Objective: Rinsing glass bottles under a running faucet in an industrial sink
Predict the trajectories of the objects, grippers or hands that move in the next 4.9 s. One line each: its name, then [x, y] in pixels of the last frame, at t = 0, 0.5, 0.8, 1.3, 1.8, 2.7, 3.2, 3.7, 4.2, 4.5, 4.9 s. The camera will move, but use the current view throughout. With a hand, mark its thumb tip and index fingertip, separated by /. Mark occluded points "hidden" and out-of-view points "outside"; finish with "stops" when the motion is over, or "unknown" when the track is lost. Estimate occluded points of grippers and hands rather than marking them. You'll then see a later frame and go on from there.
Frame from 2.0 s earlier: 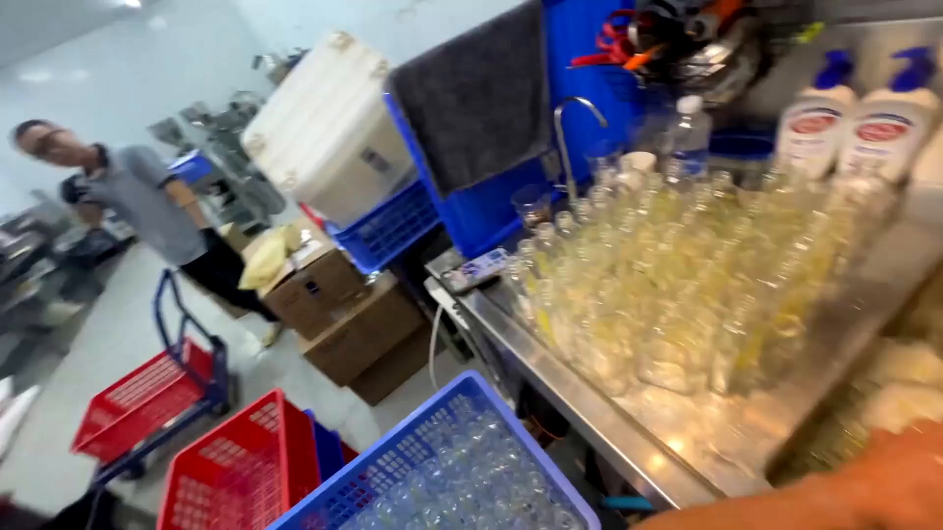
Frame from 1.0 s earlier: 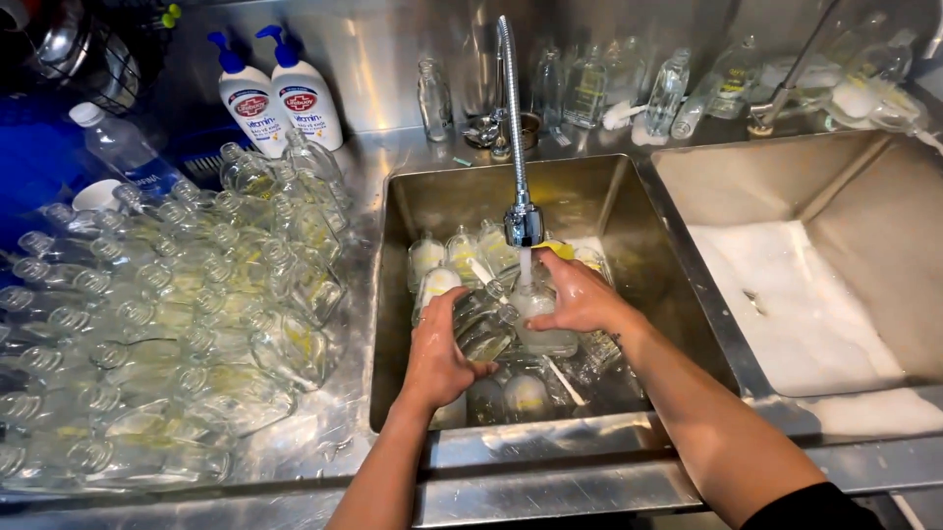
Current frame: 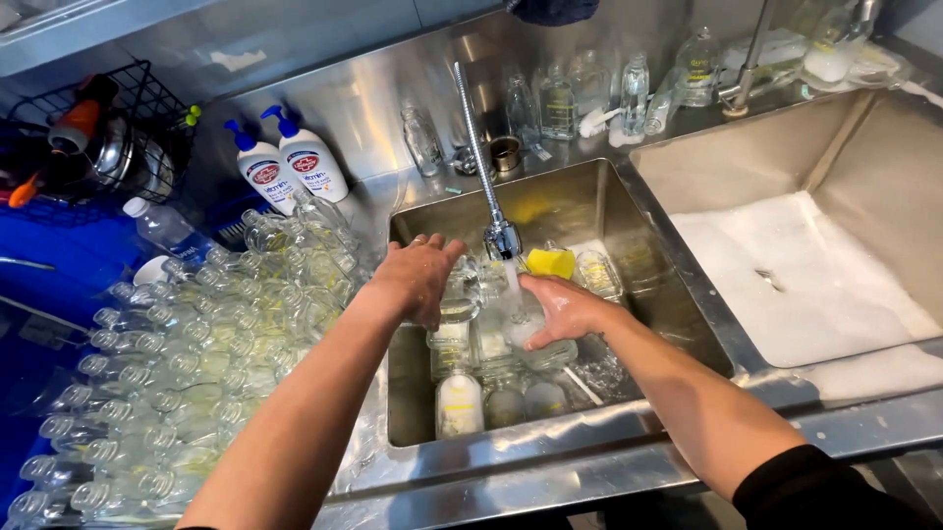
pair of clear glass bottles: [454, 287] [461, 286] [464, 291] [465, 291] [465, 297] [465, 284] [468, 269] [455, 281] [394, 244] [390, 261] [444, 331]
left hand: [433, 330]/[454, 261] [430, 330]/[457, 262] [434, 329]/[459, 258] [438, 329]/[465, 262] [433, 331]/[466, 256] [432, 332]/[461, 249] [430, 316]/[468, 230] [415, 306]/[468, 240] [441, 294]/[453, 259] [451, 308]/[449, 275] [426, 382]/[445, 298]

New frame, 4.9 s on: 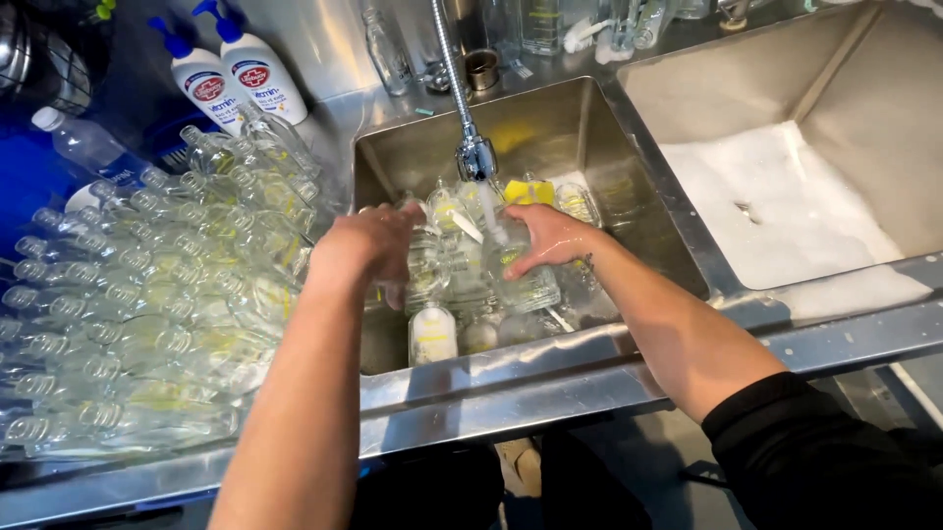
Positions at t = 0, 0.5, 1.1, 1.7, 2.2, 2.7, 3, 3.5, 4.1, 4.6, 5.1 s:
pair of clear glass bottles: [417, 258] [403, 255] [405, 276] [405, 277] [401, 275] [405, 275] [410, 278] [412, 271] [489, 254] stops
pair of clear glass bottles: [520, 265] [512, 259] [494, 261] [499, 265] [505, 266] [501, 267] [498, 265] [499, 238] [587, 127] stops
left hand: [398, 309]/[418, 223] [436, 280]/[382, 214] [437, 294]/[367, 233] [435, 300]/[371, 238] [435, 298]/[370, 237] [436, 300]/[372, 238] [439, 301]/[376, 239] [447, 289]/[381, 227] [516, 277]/[470, 216] stops
right hand: [513, 278]/[506, 226] [498, 275]/[504, 218] [483, 276]/[492, 230] [475, 275]/[523, 259] [488, 287]/[498, 239] [494, 277]/[493, 222] [486, 271]/[494, 212] [504, 192]/[518, 180] [636, 106]/[596, 124] [646, 112]/[601, 123] [643, 114]/[595, 126]

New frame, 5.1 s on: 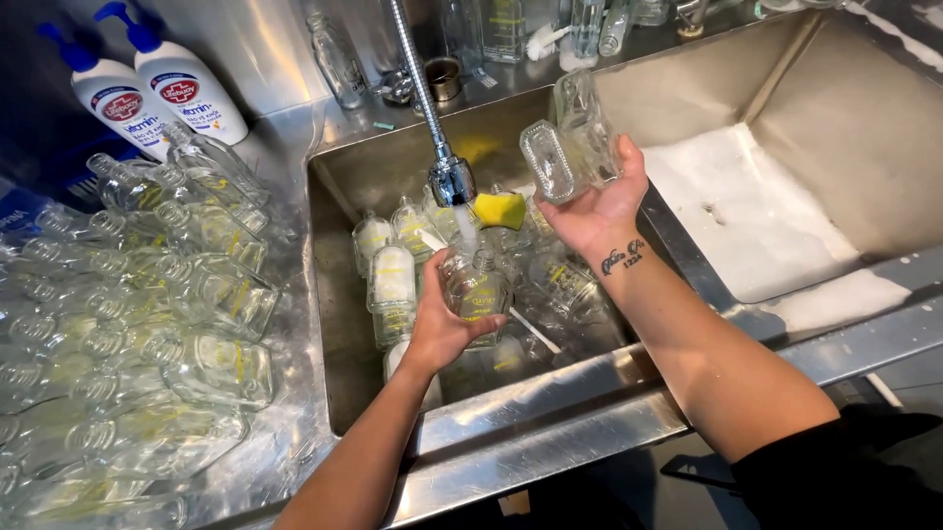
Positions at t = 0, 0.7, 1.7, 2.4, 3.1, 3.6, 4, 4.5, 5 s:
pair of clear glass bottles: [474, 289] [475, 288] [470, 283] [470, 293] [473, 302] [474, 311] [471, 305] [468, 286] [470, 284]
pair of clear glass bottles: [570, 144] [574, 143] [548, 100] [588, 163] [567, 182] [572, 182] [575, 182] [570, 184] [559, 195]
left hand: [507, 318]/[453, 245] [504, 319]/[451, 246] [499, 322]/[450, 249] [499, 319]/[450, 249] [503, 326]/[460, 259] [497, 339]/[460, 268] [498, 335]/[455, 265] [493, 306]/[444, 252] [501, 311]/[450, 251]
right hand: [629, 134]/[573, 145] [619, 118]/[558, 130] [575, 84]/[526, 102] [634, 147]/[597, 157] [604, 156]/[595, 149] [610, 161]/[605, 158] [605, 159]/[602, 157] [588, 156]/[597, 151] [596, 161]/[581, 166]

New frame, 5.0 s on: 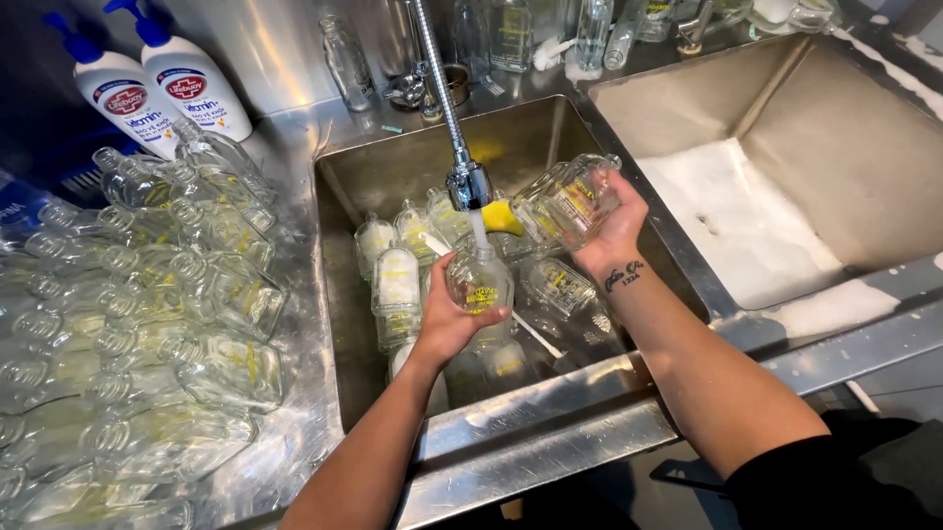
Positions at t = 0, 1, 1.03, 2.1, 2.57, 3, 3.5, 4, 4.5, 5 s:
pair of clear glass bottles: [480, 286] [479, 288] [479, 288] [481, 287] [481, 286] [485, 288] [406, 304] [337, 298] [351, 288] [341, 277]
pair of clear glass bottles: [570, 200] [553, 203] [553, 203] [550, 206] [558, 195] [565, 201] [517, 263] [480, 276] [500, 268] [540, 245]
left hand: [512, 313]/[460, 253] [511, 311]/[460, 253] [510, 311]/[461, 253] [507, 308]/[456, 251] [513, 306]/[456, 254] [509, 311]/[531, 279] [443, 319]/[468, 311] [388, 325]/[419, 313] [397, 320]/[430, 313] [397, 309]/[427, 301]
right hand: [609, 169]/[593, 173] [595, 176]/[564, 197] [594, 176]/[563, 196] [584, 167]/[555, 193] [592, 162]/[571, 171] [581, 173]/[583, 162] [500, 235]/[505, 226] [479, 245]/[498, 233] [501, 226]/[490, 237] [549, 203]/[526, 222]

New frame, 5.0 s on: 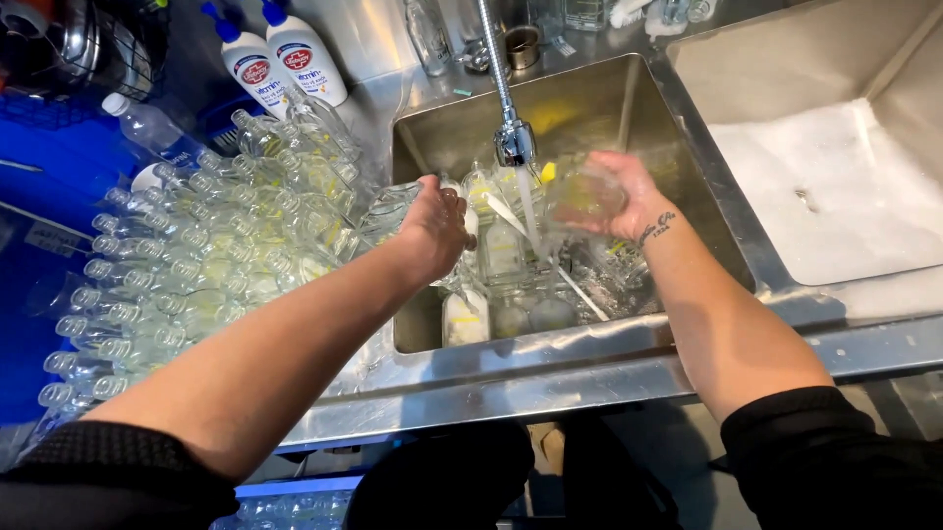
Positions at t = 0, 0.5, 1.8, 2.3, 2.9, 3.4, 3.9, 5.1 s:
pair of clear glass bottles: [395, 213] [402, 208] [413, 189] [406, 198] [505, 240] [521, 235] [514, 239] [523, 226]
pair of clear glass bottles: [584, 199] [606, 148] [600, 141] [599, 138] [619, 132] [618, 143] [618, 149] [614, 151]
left hand: [438, 244]/[468, 242] [446, 233]/[467, 236] [462, 230]/[470, 220] [461, 247]/[472, 233] [519, 284]/[498, 195] [543, 264]/[496, 198] [540, 268]/[494, 201] [553, 249]/[506, 193]
right hand: [593, 155]/[573, 176] [646, 139]/[614, 153] [649, 140]/[606, 157] [654, 137]/[615, 164] [661, 108]/[649, 125] [645, 107]/[664, 127] [641, 113]/[670, 127] [633, 116]/[661, 127]

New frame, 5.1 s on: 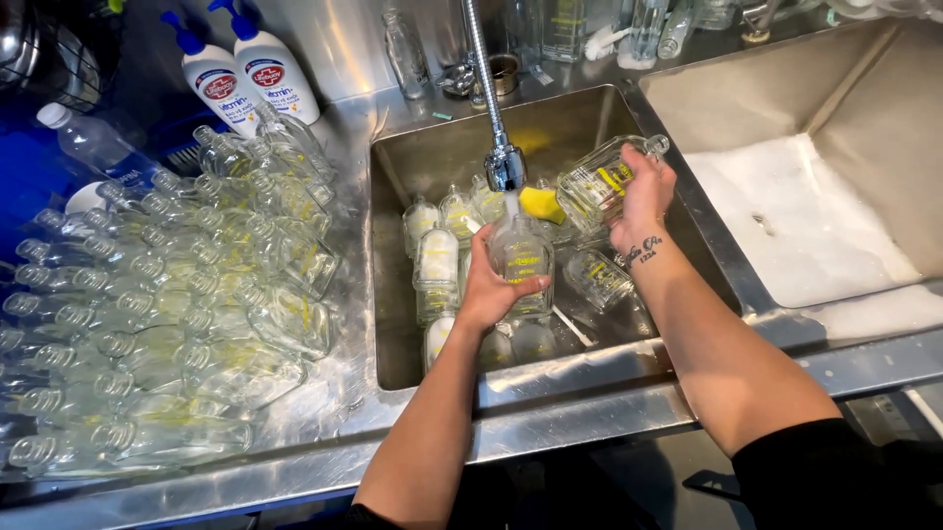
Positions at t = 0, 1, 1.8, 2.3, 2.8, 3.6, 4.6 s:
pair of clear glass bottles: [520, 258] [517, 252] [516, 256] [516, 251] [520, 256] [504, 281] [411, 274]
pair of clear glass bottles: [604, 183] [604, 180] [602, 180] [603, 179] [604, 179] [608, 180] [527, 273]
left hand: [554, 281]/[500, 223] [546, 270]/[489, 220] [545, 268]/[489, 219] [546, 271]/[489, 222] [544, 287]/[496, 221] [518, 285]/[537, 267] [449, 298]/[470, 285]
right hand: [625, 150]/[648, 160] [622, 149]/[645, 158] [622, 149]/[645, 158] [623, 148]/[645, 157] [626, 145]/[647, 155] [614, 150]/[628, 146] [500, 243]/[518, 224]

